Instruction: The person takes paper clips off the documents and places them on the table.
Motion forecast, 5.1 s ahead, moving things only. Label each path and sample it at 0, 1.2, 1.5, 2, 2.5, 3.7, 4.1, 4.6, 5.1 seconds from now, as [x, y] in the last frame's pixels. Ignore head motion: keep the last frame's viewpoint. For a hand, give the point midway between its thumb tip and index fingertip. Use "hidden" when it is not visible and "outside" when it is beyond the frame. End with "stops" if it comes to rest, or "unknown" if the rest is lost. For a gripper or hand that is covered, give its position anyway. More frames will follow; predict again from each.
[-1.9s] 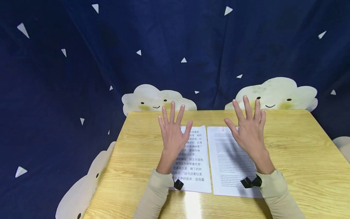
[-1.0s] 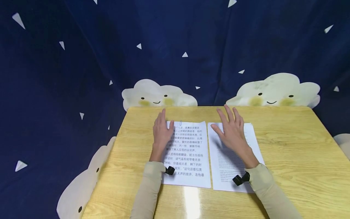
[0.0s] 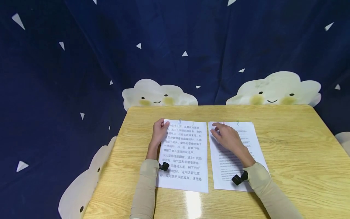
large-print Chinese document: [184, 155] [204, 159] [207, 159] [212, 161] [215, 160] [215, 159] [214, 159] [214, 159] [211, 159]
yellow paper clip: [192, 123] [215, 121] [218, 121] [222, 122] [223, 122] stops
blue paper clip: [180, 122] [198, 120] [200, 120] [203, 122] stops
left hand: [171, 124] [188, 123] [191, 123] [194, 125] [196, 126] [196, 125] stops
right hand: [213, 127] [219, 120] [220, 120] [224, 120] [224, 120] [226, 117] [226, 118] stops

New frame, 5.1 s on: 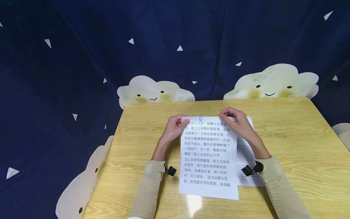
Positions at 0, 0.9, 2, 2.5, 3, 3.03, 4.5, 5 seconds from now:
yellow paper clip: [220, 116] [223, 114] [228, 113] [231, 113] [236, 113] [236, 113] [248, 109] [250, 109]
right hand: [221, 115] [225, 113] [230, 111] [234, 111] [238, 109] [238, 109] [250, 106] [252, 106]

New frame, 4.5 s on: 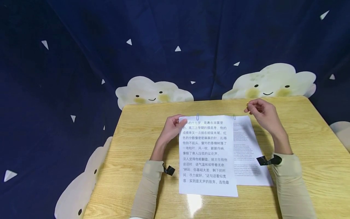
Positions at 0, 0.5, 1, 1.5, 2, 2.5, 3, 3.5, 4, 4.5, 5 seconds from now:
yellow paper clip: [247, 108] [248, 108] [251, 108] [252, 109] [253, 111] [252, 113] stops
right hand: [248, 106] [250, 106] [253, 106] [254, 107] [255, 108] [254, 111] [256, 113] [257, 115] stops

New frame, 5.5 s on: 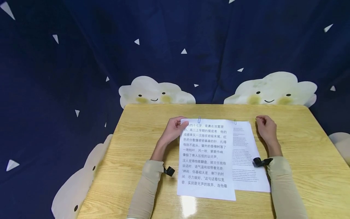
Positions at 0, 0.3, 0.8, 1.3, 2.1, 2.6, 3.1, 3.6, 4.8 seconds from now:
large-print Chinese document: [207, 158] [207, 158] [206, 158] [207, 159] [209, 161] [211, 162] stops
blue paper clip: [199, 120] [199, 121] [200, 121] [200, 121] [202, 122] [204, 122] [206, 123] stops
left hand: [191, 122] [191, 123] [191, 123] [192, 123] [194, 124] [195, 125] [197, 125] stops
right hand: [259, 118] [259, 116] [255, 109] [244, 107] [223, 120] [219, 122] [214, 122] [209, 125] [209, 124]

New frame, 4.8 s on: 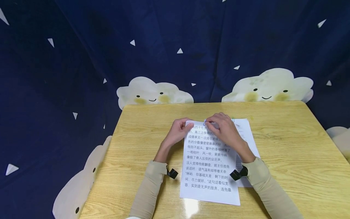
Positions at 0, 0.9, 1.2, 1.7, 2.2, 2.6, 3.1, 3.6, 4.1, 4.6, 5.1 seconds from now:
blue paper clip: [205, 123] [206, 123] [206, 122] [206, 122] [205, 122] [205, 122] [206, 121] [209, 120] [212, 118] [217, 115] [223, 112]
right hand: [207, 123] [208, 122] [208, 122] [208, 122] [208, 122] [208, 122] [209, 121] [212, 119] [215, 117] [220, 115] [226, 112]

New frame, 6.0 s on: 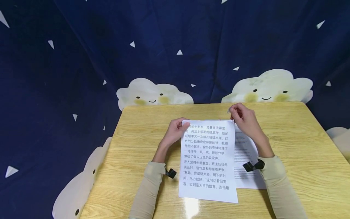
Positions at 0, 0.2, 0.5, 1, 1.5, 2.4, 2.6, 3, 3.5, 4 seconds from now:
blue paper clip: [229, 111] [229, 111] [232, 110] [236, 109] [242, 108] [252, 111] [254, 111] [256, 112] [257, 115] [258, 119]
right hand: [231, 110] [232, 111] [234, 110] [239, 109] [245, 108] [255, 108] [256, 109] [258, 110] [260, 113] [260, 117]

